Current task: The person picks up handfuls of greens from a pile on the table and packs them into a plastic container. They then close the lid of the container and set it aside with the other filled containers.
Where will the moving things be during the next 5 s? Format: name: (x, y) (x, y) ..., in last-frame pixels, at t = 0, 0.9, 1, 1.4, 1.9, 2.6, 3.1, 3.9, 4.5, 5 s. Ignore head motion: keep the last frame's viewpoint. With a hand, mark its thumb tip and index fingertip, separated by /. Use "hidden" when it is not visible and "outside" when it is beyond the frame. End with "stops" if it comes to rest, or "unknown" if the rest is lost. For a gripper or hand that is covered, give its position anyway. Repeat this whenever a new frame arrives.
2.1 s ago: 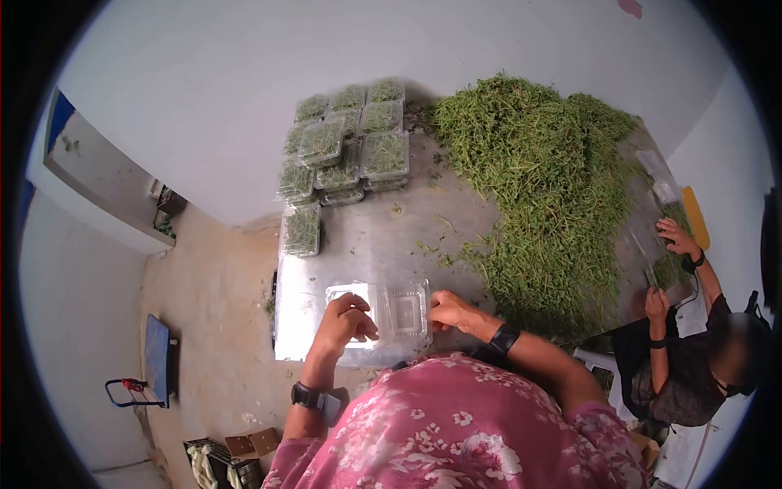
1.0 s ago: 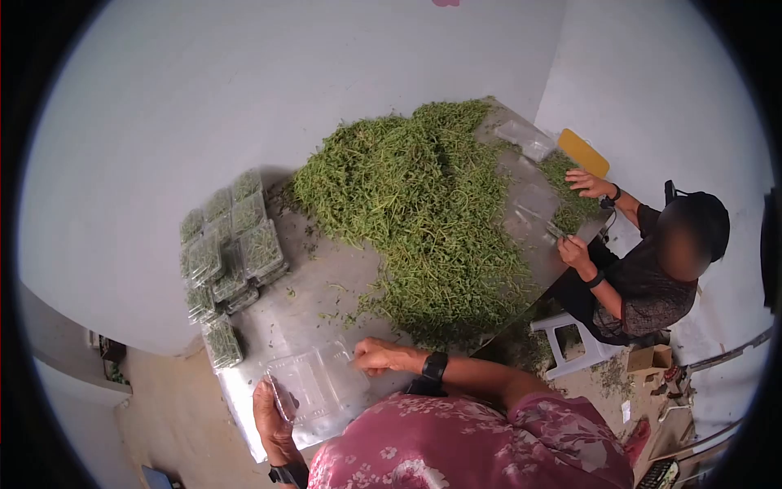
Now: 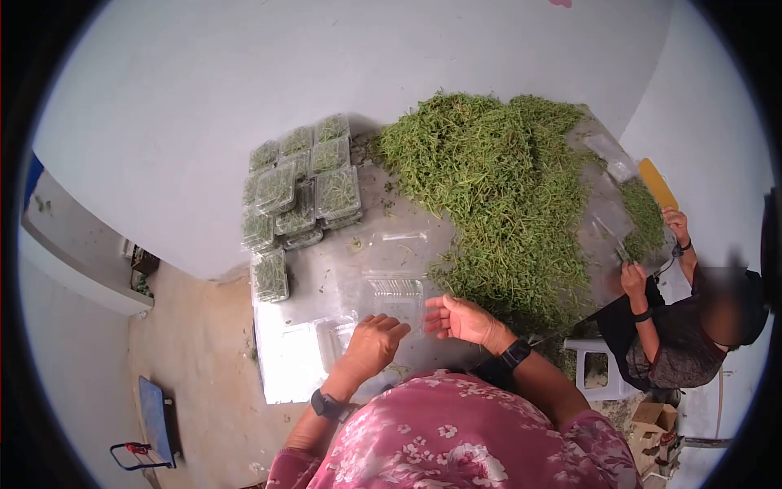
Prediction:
clear plastic clamshell container: (393, 291) (418, 288) (414, 290) (420, 313) (416, 320) (425, 311) (418, 315) stops
handful of greens: hidden hidden hidden hidden hidden (576, 263) (572, 274) (576, 285) (556, 260) (556, 254)
left hand: (395, 338)/(405, 331) (387, 321)/(383, 321) (384, 316)/(390, 319) (405, 324)/(407, 320) (388, 329)/(394, 327) (396, 333)/(400, 327) stops
right hand: (445, 296)/(428, 305) (473, 300)/(463, 287) (478, 299)/(464, 285) (474, 308)/(463, 295) (568, 260)/(577, 242) (573, 271)/(579, 260) (567, 281)/(579, 263) (575, 291)/(577, 282) (558, 266)/(554, 259) (554, 254)/(550, 247)

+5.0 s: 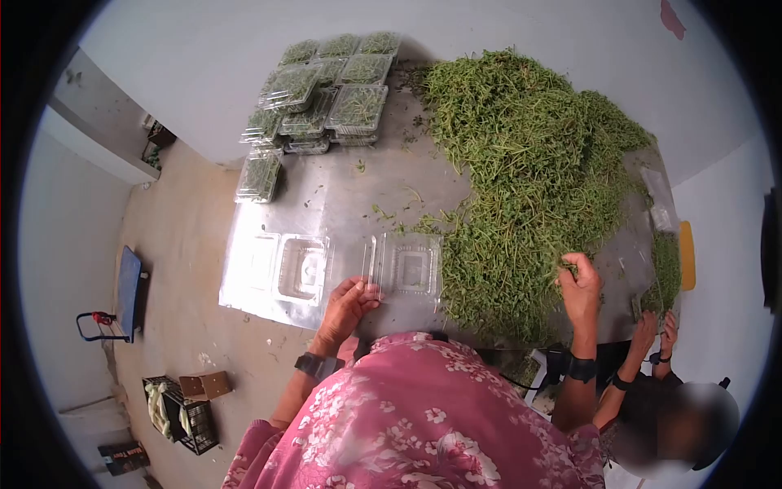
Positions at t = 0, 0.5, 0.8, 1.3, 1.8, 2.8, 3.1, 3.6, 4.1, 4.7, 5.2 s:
handful of greens: (566, 270) (407, 260) (392, 257) (400, 266) (403, 268) (403, 268) (403, 268) hidden hidden hidden hidden
handful of greens: hidden hidden hidden hidden hidden (521, 237) (448, 244) (403, 261) hidden hidden hidden
handful of greens: hidden hidden hidden hidden hidden hidden hidden hidden (437, 267) (416, 258) (402, 263)
right hand: (563, 269)/(563, 260) (428, 272)/(423, 256) (418, 267)/(415, 252) (411, 273)/(415, 260) (454, 250)/(458, 239) (512, 243)/(522, 242) (445, 258)/(456, 248) (414, 276)/(411, 262) (444, 278)/(441, 264) (430, 262)/(432, 261) (406, 273)/(406, 269)

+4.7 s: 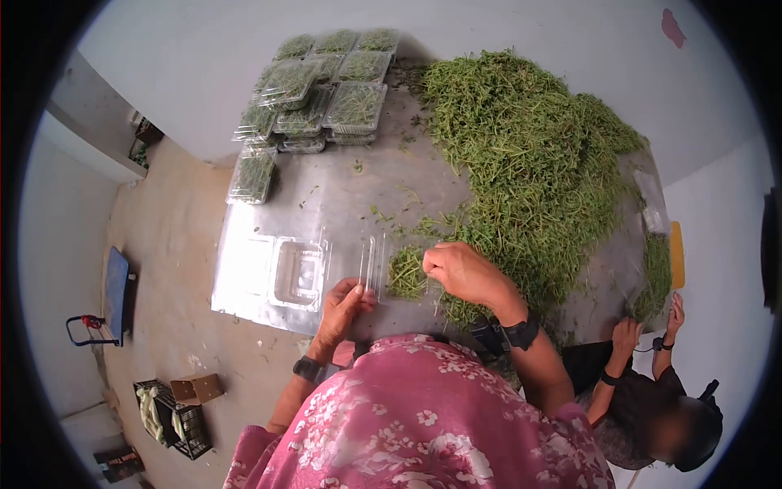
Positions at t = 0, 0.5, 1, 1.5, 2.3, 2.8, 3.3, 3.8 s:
handful of greens: (420, 263) (403, 266) hidden hidden hidden hidden hidden hidden
handful of greens: hidden hidden hidden (505, 235) (499, 239) (424, 263) hidden hidden
right hand: (434, 267)/(437, 266) (407, 277)/(407, 273) (498, 284)/(511, 287) (501, 242)/(513, 242) (498, 243)/(503, 244) (432, 270)/(434, 264) (437, 246)/(441, 244) (461, 230)/(459, 223)

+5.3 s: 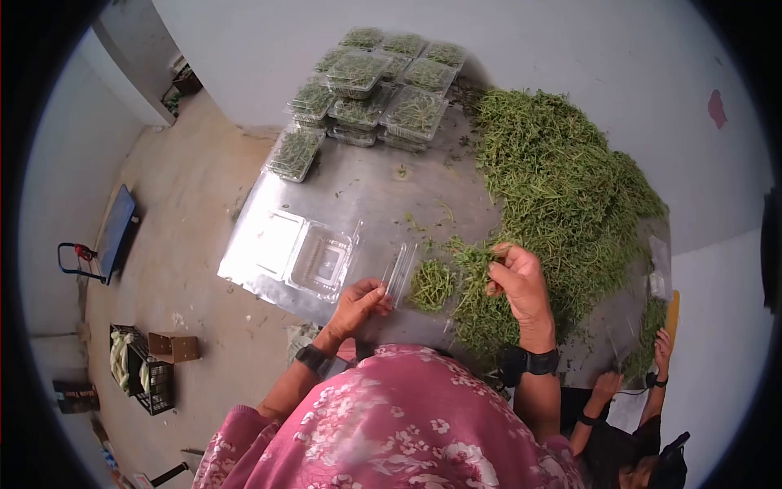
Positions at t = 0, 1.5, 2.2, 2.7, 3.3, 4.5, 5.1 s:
handful of greens: hidden (493, 256) (470, 266) (488, 257) (433, 290) hidden hidden
right hand: (488, 265)/(486, 255) (492, 273)/(498, 263) (473, 289)/(470, 280) (497, 271)/(499, 261) (438, 314)/(437, 316) (486, 307)/(489, 306) (528, 289)/(530, 283)

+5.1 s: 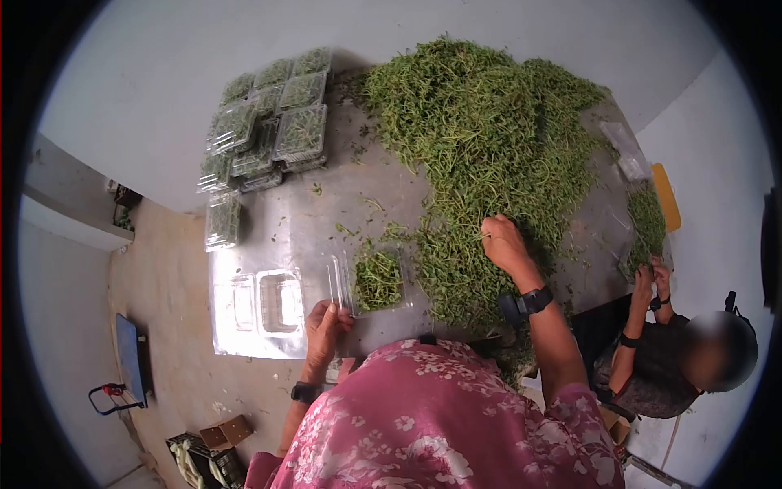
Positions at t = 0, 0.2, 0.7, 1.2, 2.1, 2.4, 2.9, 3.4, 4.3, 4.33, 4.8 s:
handful of greens: (484, 225) (478, 225) (383, 262) (368, 270) hidden hidden hidden hidden hidden hidden hidden
right hand: (486, 238)/(484, 231) (486, 233)/(486, 226) (396, 272)/(396, 256) (372, 297)/(371, 295) (361, 259)/(363, 259) (362, 263)/(367, 263) (387, 260)/(393, 251) (381, 266)/(383, 265) (373, 286)/(371, 278) (373, 285)/(370, 277) (385, 279)/(379, 272)

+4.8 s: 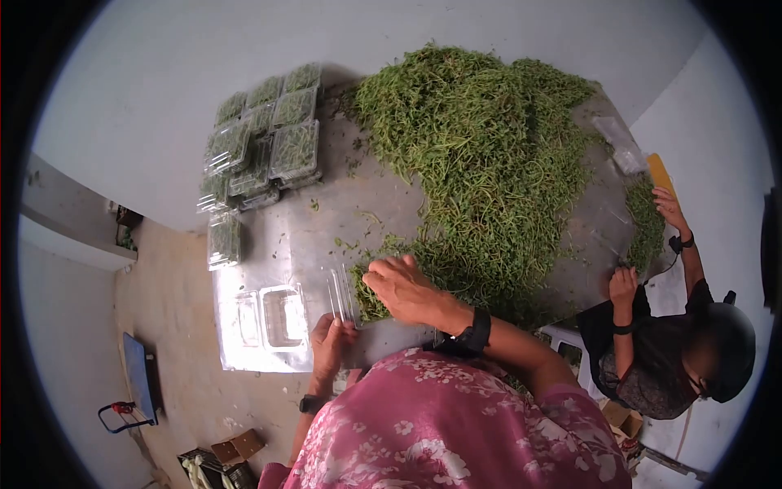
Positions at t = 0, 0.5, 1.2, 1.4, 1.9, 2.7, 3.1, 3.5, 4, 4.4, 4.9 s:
handful of greens: hidden hidden hidden hidden (468, 200) (482, 198) (455, 221) (381, 268) (376, 278) (374, 276) (369, 275)
right hand: (384, 290)/(378, 284) (466, 259)/(471, 256) (456, 241)/(461, 240) (431, 233)/(431, 232) (468, 208)/(472, 208) (477, 207)/(481, 196) (450, 233)/(451, 218) (387, 269)/(386, 247) (394, 293)/(394, 285) (388, 270)/(386, 273) (383, 271)/(380, 264)

